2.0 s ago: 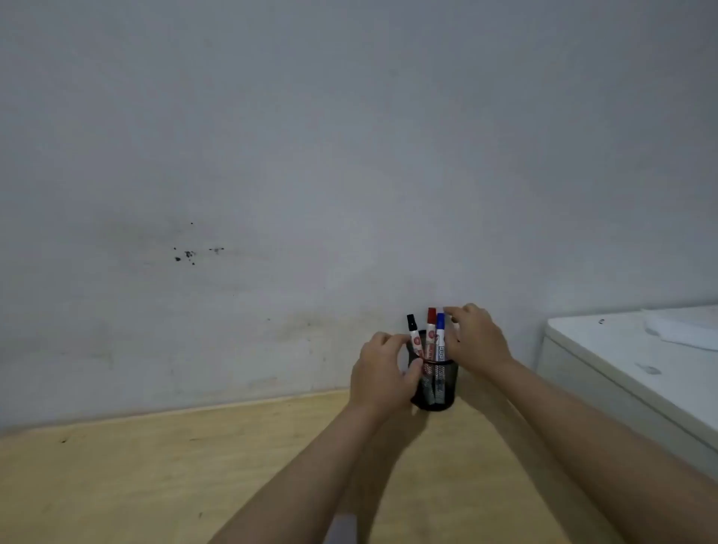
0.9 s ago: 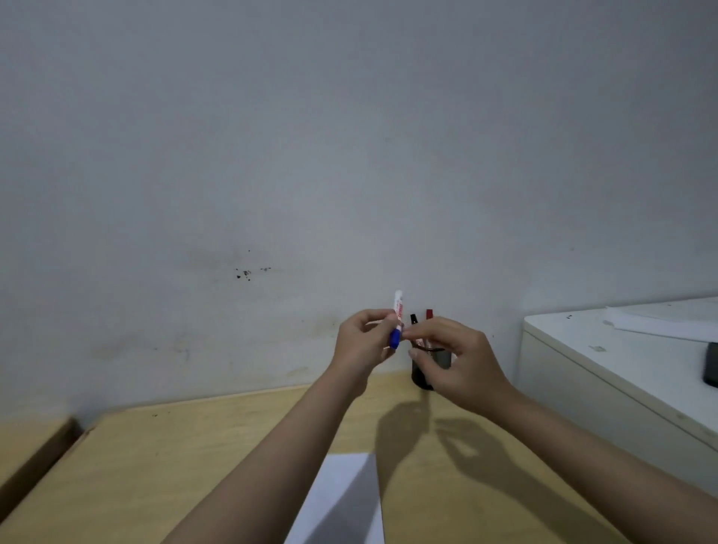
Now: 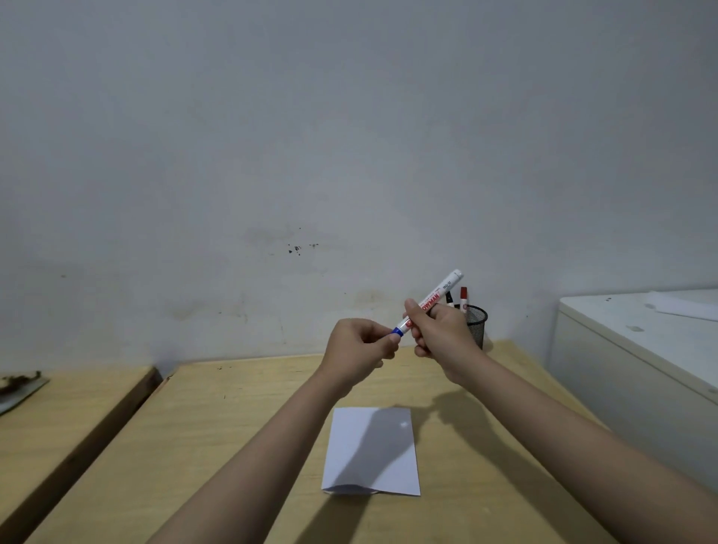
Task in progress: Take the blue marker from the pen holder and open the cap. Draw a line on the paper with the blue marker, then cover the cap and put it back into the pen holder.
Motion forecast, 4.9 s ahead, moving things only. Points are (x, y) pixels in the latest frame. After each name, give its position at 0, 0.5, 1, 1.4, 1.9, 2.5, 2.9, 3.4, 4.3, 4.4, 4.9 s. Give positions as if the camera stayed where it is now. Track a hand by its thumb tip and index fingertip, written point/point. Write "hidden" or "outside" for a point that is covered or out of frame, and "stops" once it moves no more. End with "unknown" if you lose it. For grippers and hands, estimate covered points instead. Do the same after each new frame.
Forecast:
blue marker: (426, 305) (448, 297) (424, 353) (397, 369) (371, 393) (368, 396) (376, 395) (390, 383) (424, 356) (426, 357) (380, 348)
blue marker cap: (396, 333) (351, 357) (337, 394) (338, 397) (338, 397) (338, 397) (338, 397) (339, 394) (371, 359) (372, 358) (352, 335)
folded white paper: (372, 450) (372, 450) (372, 450) (372, 450) (387, 468) (381, 453) stops
left hand: (396, 336)/(398, 340) (356, 362)/(355, 357) (338, 400)/(337, 379) (343, 434)/(337, 419) (347, 437)/(337, 425) (348, 437)/(336, 428) (348, 437)/(336, 428) (343, 394)/(351, 382) (367, 361)/(369, 356) (367, 360)/(370, 355) (358, 331)/(354, 326)
right hand: (406, 298)/(404, 319) (427, 293)/(424, 309) (399, 351)/(404, 371) (363, 371)/(376, 377) (339, 392)/(354, 398) (341, 399)/(355, 406) (347, 394)/(360, 400) (368, 366)/(369, 368) (392, 345)/(395, 356) (390, 346)/(397, 357) (386, 352)/(396, 345)

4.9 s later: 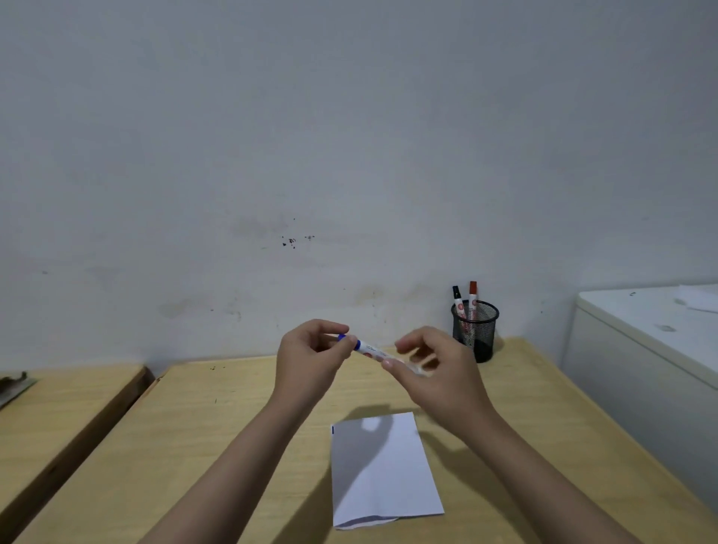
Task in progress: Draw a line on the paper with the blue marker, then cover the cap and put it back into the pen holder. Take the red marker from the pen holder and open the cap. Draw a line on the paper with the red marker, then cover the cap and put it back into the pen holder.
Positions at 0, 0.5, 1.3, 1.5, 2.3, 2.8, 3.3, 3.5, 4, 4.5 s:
blue marker: (379, 356) (482, 290) (483, 314) stops
red marker: (471, 314) (471, 314) (471, 314) (474, 311) (430, 320) (427, 360) (447, 349) (465, 347) (467, 381) (432, 389)
blue marker cap: (348, 341) (489, 257) (483, 290) stops
red marker cap: (472, 287) (472, 287) (472, 287) (474, 287) (419, 357) (379, 392) (381, 391) (358, 385) (346, 396) (337, 404)
left hand: (354, 336)/(350, 330) (443, 302)/(433, 303) (479, 311)/(463, 310) (479, 310)/(462, 311) (425, 335)/(419, 330) (390, 400)/(383, 395) (377, 387)/(384, 401) (356, 389)/(358, 384) (336, 400)/(343, 381) (340, 434)/(326, 408)
right hand: (385, 361)/(397, 353) (483, 275)/(486, 246) (478, 299)/(477, 280) (468, 286)/(478, 285) (465, 323)/(465, 320) (406, 344)/(407, 371) (416, 342)/(415, 360) (435, 335)/(435, 358) (438, 374)/(442, 392) (393, 380)/(401, 400)

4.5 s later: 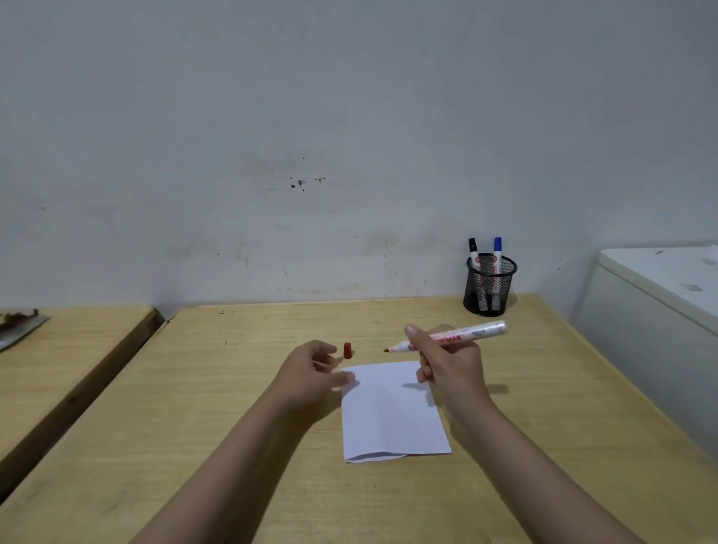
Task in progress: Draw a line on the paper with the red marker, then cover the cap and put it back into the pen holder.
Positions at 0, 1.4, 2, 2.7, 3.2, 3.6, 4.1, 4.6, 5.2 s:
red marker: (447, 338) (381, 355) (411, 342) (441, 319) (451, 315) (450, 316) (417, 325) (529, 216) (503, 266)
red marker cap: (348, 350) (348, 350) (357, 341) (373, 326) (386, 330) (386, 330) (382, 319) (544, 179) (506, 243)
left hand: (350, 378)/(336, 352) (355, 397)/(346, 368) (353, 348)/(355, 344) (369, 329)/(369, 323) (383, 333)/(382, 323) (385, 333)/(385, 326) (395, 316)/(391, 315) (471, 272)/(459, 262) (490, 268)/(477, 259)
right hand: (408, 327)/(415, 347) (355, 358)/(368, 362) (391, 319)/(391, 335) (405, 291)/(417, 322) (409, 295)/(432, 325) (403, 298)/(426, 328) (408, 328)/(415, 316) (536, 200)/(545, 170) (505, 254)/(508, 235)

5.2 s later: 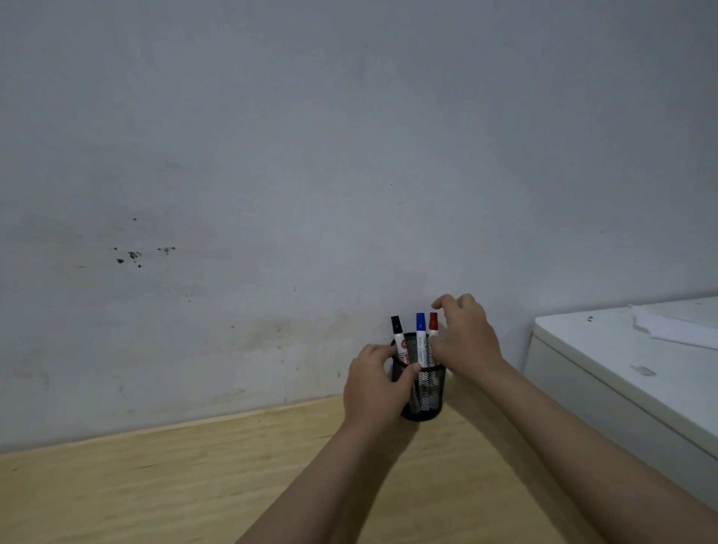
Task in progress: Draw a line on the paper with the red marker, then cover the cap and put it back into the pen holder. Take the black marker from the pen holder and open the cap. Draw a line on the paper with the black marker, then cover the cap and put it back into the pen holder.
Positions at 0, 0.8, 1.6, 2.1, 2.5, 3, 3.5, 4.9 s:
black marker: (403, 353) (425, 340) outside (395, 500) (372, 531) (335, 513) (275, 535) (309, 517)
black marker cap: (396, 324) (409, 329) (292, 481) outside outside outside stops
left hand: (418, 361)/(401, 345) (382, 360)/(394, 352) outside outside outside/(192, 519) outside/(172, 531) outside outside/(195, 501)
right hand: (434, 336)/(435, 310) (410, 333)/(408, 322) outside (340, 496)/outside outside outside outside (252, 515)/outside

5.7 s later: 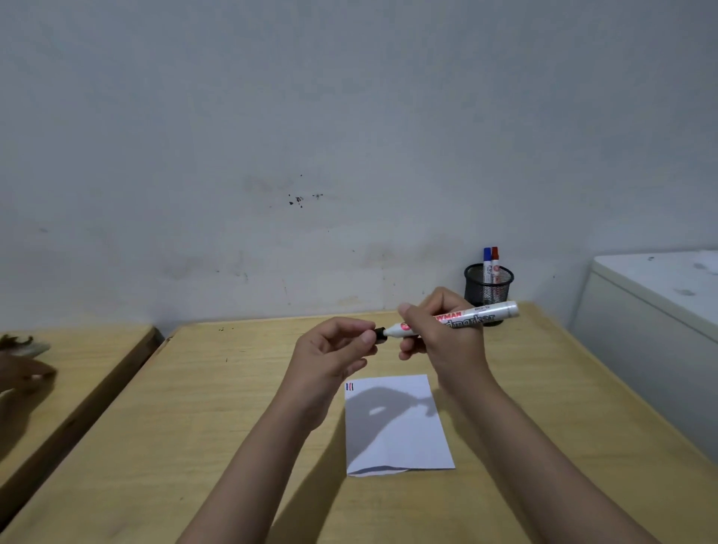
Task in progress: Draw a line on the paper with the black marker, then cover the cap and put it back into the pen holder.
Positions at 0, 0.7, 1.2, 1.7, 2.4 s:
black marker: (450, 320) (443, 323) (432, 317) (521, 238) (497, 280)
black marker cap: (379, 334) (379, 333) (416, 305) (536, 202) (502, 255)
left hand: (374, 339)/(376, 330) (375, 334)/(375, 330) (423, 300)/(422, 298) (468, 264)/(457, 260) (491, 276)/(479, 273)
right hand: (400, 304)/(421, 322) (399, 298)/(402, 328) (436, 319)/(438, 310) (525, 223)/(538, 193) (498, 269)/(503, 252)

